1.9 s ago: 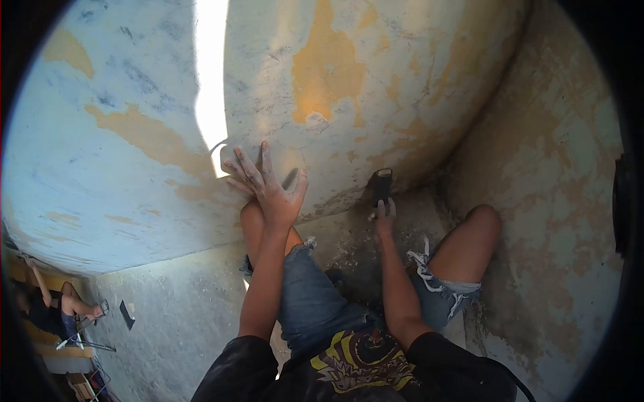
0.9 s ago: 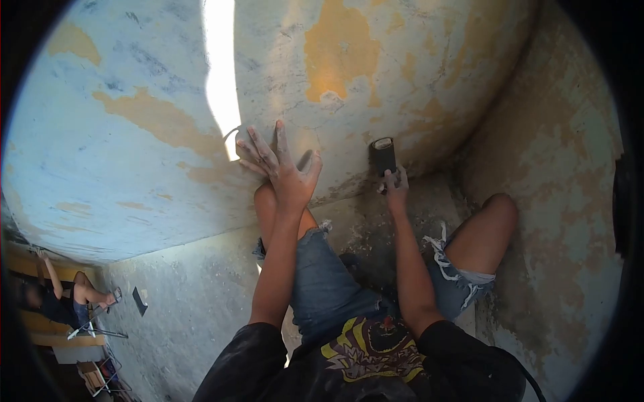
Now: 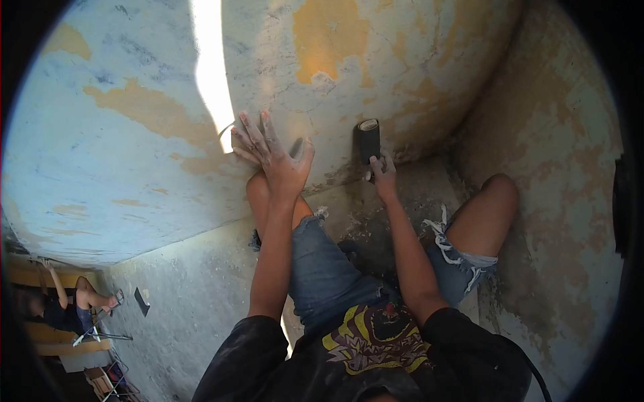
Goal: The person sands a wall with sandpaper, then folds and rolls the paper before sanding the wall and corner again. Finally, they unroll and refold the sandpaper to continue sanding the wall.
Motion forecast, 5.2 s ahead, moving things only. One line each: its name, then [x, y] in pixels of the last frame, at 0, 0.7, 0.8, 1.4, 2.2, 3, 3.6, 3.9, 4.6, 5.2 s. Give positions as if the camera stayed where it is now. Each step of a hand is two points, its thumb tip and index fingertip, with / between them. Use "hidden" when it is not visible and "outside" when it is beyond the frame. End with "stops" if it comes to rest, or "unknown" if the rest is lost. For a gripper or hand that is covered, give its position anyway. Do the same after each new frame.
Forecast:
dark rolled sandpaper: [370, 143] [369, 153] [369, 145] [363, 149] [362, 169] [358, 157] [361, 155] [361, 152] [365, 156] [369, 160]
right hand: [371, 159]/[376, 154] [372, 167]/[374, 162] [369, 159]/[371, 155] [369, 163]/[371, 160] [364, 174]/[367, 169] [359, 173]/[362, 168] [362, 172]/[364, 168] [362, 166]/[363, 162] [366, 168]/[371, 163] [369, 169]/[372, 165]

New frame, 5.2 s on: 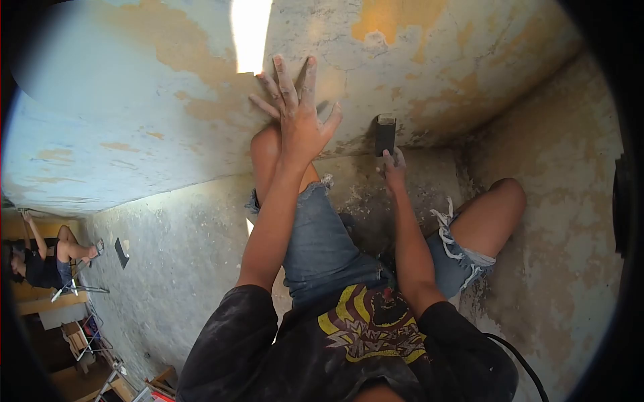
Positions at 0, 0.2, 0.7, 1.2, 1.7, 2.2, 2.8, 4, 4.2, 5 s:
dark rolled sandpaper: [385, 137] [389, 126] [384, 119] [386, 141] [385, 137] [393, 118] [399, 126] [312, 91] [318, 82] [392, 63]
right hand: [384, 146]/[387, 142] [389, 140]/[391, 134] [385, 138]/[389, 133] [385, 151]/[389, 149] [386, 145]/[390, 141] [388, 139]/[391, 132] [397, 141]/[398, 136] [360, 92]/[361, 74] [379, 96]/[383, 89] [442, 74]/[434, 63]

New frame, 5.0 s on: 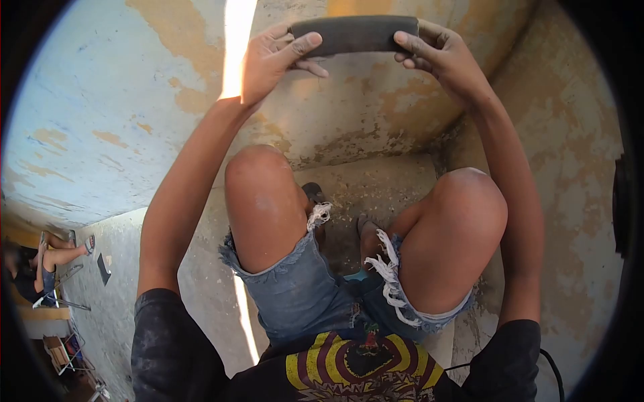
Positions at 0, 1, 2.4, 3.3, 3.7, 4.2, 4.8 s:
dark rolled sandpaper: [353, 35] [361, 148] [367, 152] [381, 152] [414, 160] [387, 170] [397, 162]
left hand: [318, 41]/[322, 33] [332, 98]/[341, 99] [338, 101]/[346, 95] [325, 100]/[343, 94] [319, 112]/[339, 105] [336, 97]/[361, 88] [335, 96]/[361, 87]
right hand: [397, 37]/[392, 36] [370, 150]/[364, 143] [378, 156]/[373, 147] [392, 154]/[384, 147] [426, 163]/[428, 162] [383, 182]/[374, 181] [385, 168]/[376, 167]

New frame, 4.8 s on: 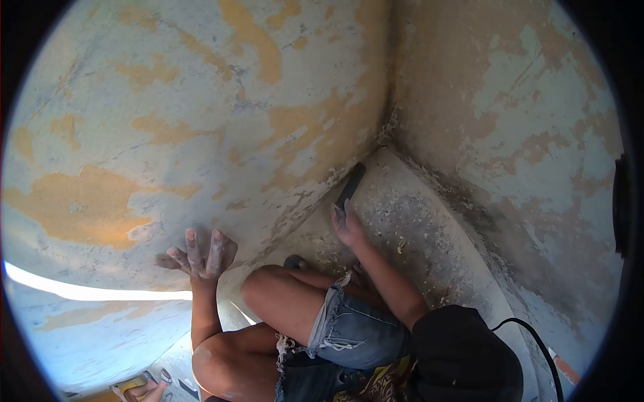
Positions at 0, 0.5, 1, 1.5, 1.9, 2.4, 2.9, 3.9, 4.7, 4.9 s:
dark rolled sandpaper: [350, 187] [337, 197] [343, 190] [368, 170] [399, 202] [166, 66] [165, 307] [105, 280] [185, 258] [189, 245]
left hand: [217, 236]/[221, 230] [213, 235]/[211, 230] [214, 241]/[209, 234] [211, 237]/[206, 231] [186, 286]/[186, 275] [175, 385]/[143, 345] [151, 362]/[149, 322] [134, 349]/[114, 321] [201, 311]/[202, 284] [201, 276]/[209, 274]
right hand: [341, 203]/[332, 207] [336, 206]/[327, 209] [344, 198]/[336, 201] [363, 187]/[353, 190] [399, 219]/[392, 215] [215, 153]/[230, 24] [205, 308]/[199, 285] [213, 291]/[198, 264] [212, 289]/[224, 257] [212, 272]/[223, 243]

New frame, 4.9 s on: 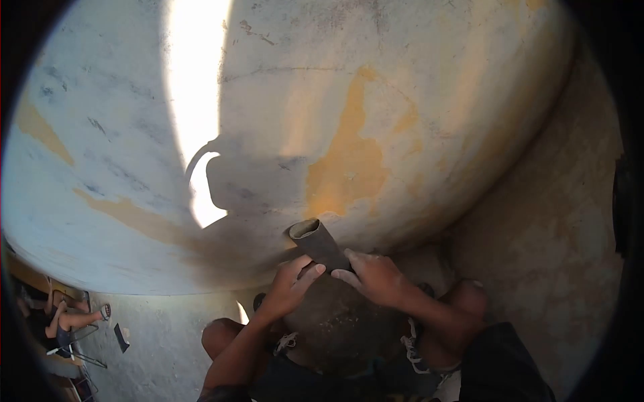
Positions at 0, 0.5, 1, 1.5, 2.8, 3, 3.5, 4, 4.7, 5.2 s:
dark rolled sandpaper: [321, 246] [321, 244] [337, 238] [324, 235] [347, 242] [347, 238] [353, 236] [348, 240] [335, 237] [337, 239]
left hand: [324, 273]/[319, 273] [291, 275]/[284, 261] [267, 293]/[259, 273] [273, 280]/[229, 250] [294, 271]/[260, 230] [296, 270]/[265, 229] [291, 275]/[254, 233] [302, 278]/[276, 232] [275, 290]/[239, 249] [276, 291]/[239, 254]
right hand: [335, 274]/[347, 258] [328, 272]/[339, 251] [333, 265]/[338, 257] [317, 264]/[330, 257] [345, 262]/[347, 261] [342, 261]/[343, 259] [342, 260]/[341, 261] [343, 267]/[344, 268] [343, 263]/[344, 257] [344, 263]/[344, 249]

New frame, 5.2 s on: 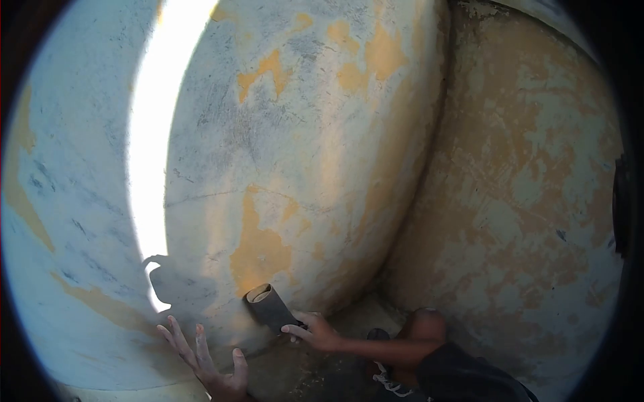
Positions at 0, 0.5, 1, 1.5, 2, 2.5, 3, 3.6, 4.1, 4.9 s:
dark rolled sandpaper: [272, 310] [281, 316] [286, 307] [280, 297] [272, 303] [264, 299] [271, 304] [266, 310] [271, 311] [276, 295]
left hand: [229, 354]/[192, 325] [237, 352]/[204, 322] [244, 357]/[221, 327] [241, 351]/[211, 317] unknown
right hand: [283, 327]/[281, 317] [287, 334]/[289, 331] [288, 326]/[291, 323] [277, 321]/[278, 319] [272, 328]/[274, 330] [262, 324]/[264, 325] [270, 326]/[272, 328] [267, 337]/[269, 337] [275, 330]/[276, 332] [276, 314]/[275, 314]

